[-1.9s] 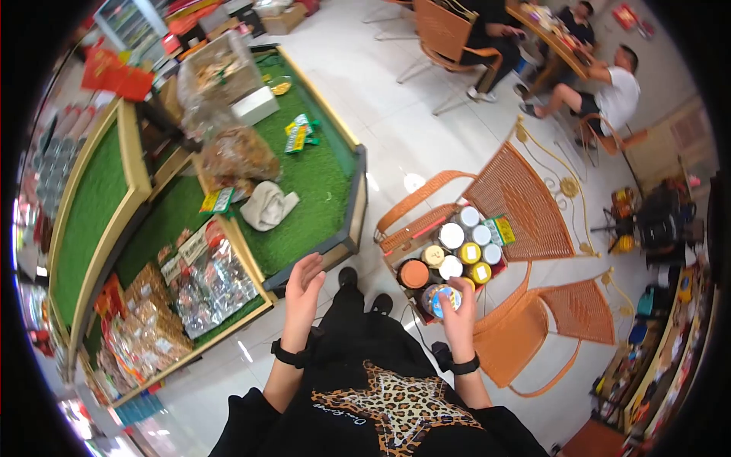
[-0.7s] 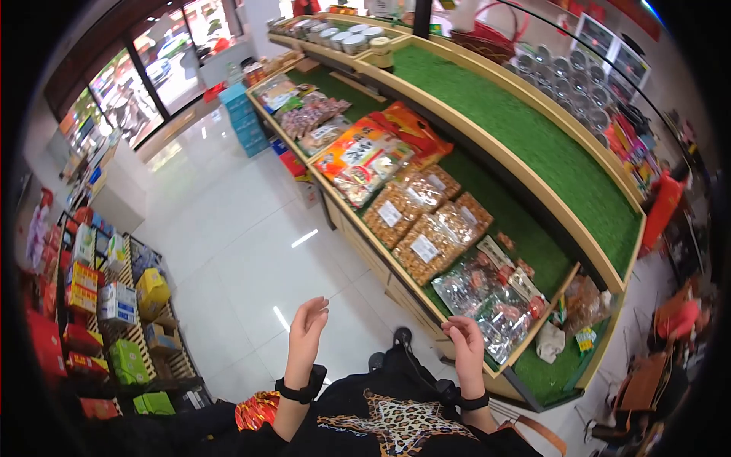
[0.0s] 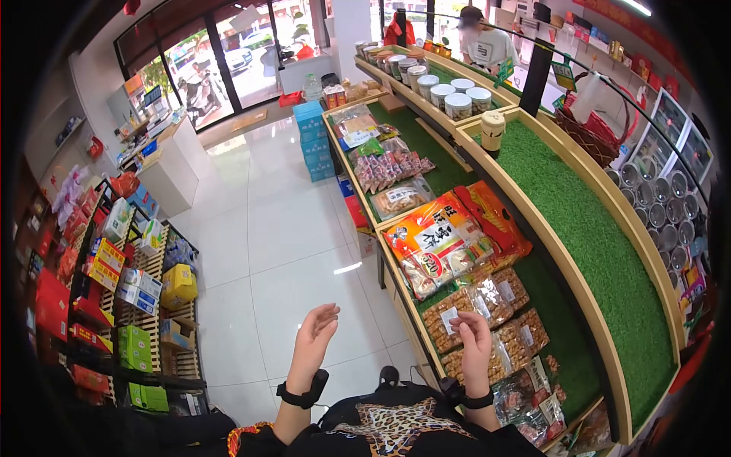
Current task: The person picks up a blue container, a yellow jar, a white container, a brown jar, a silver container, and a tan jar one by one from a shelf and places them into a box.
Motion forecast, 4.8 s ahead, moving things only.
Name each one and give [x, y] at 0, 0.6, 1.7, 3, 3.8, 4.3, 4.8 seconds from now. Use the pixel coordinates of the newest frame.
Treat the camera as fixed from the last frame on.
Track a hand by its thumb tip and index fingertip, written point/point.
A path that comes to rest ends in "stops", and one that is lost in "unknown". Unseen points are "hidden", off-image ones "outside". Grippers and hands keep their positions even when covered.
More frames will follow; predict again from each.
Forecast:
jar with tan paper-covered lid: [492, 129] [492, 129] [494, 127] [453, 366] outside outside outside
left hand: [336, 323]/[335, 307] [396, 245]/[399, 236] [488, 144]/[494, 128] [432, 367]/[465, 356] outside outside outside
right hand: [461, 325]/[460, 314] [476, 277]/[476, 270] [482, 122]/[507, 117] [446, 346]/[483, 372] outside outside unknown

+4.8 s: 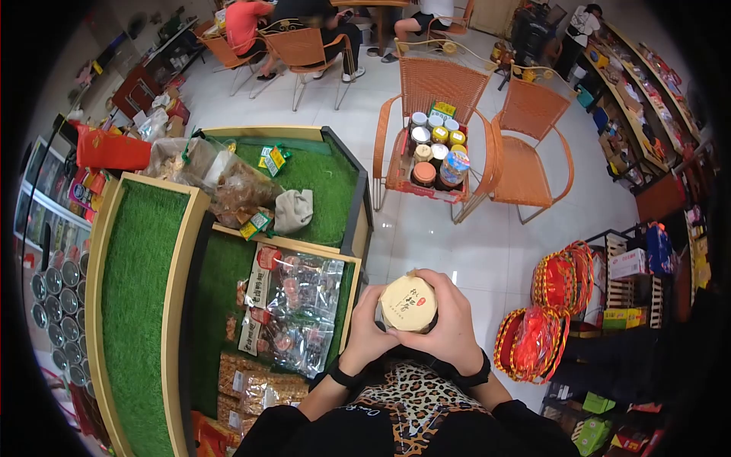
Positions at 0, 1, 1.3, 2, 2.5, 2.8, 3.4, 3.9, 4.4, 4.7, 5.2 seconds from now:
jar with tan paper-covered lid: [408, 305] [475, 170] [454, 135] [411, 162] [407, 171] [408, 155] stops
left hand: [408, 325]/[394, 290] [478, 169]/[469, 139] [451, 129]/[445, 107] [416, 159]/[408, 153] [407, 167]/[402, 168] [402, 159]/[398, 161] [399, 180]/[388, 184] [385, 315]/[365, 315] outside outside outside
right hand: [393, 328]/[418, 275] [484, 154]/[484, 120] [455, 116]/[458, 94] [410, 147]/[414, 133] [409, 155]/[408, 152] [414, 146]/[414, 135] [458, 156]/[457, 149] [425, 205]/[421, 206] [408, 322]/[402, 330] [394, 426]/[391, 426] outside

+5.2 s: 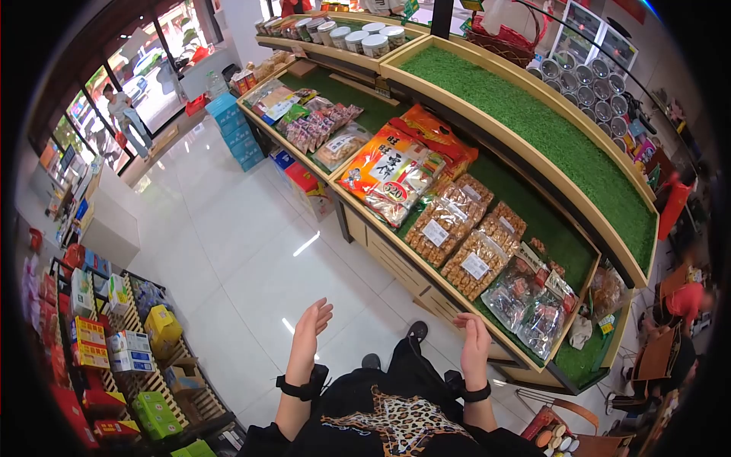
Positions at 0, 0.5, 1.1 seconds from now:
left hand: [312, 307]/[324, 300] [383, 233]/[387, 233] [379, 194]/[379, 199]
right hand: [470, 320]/[460, 318] [523, 271]/[512, 270] [509, 232]/[494, 234]

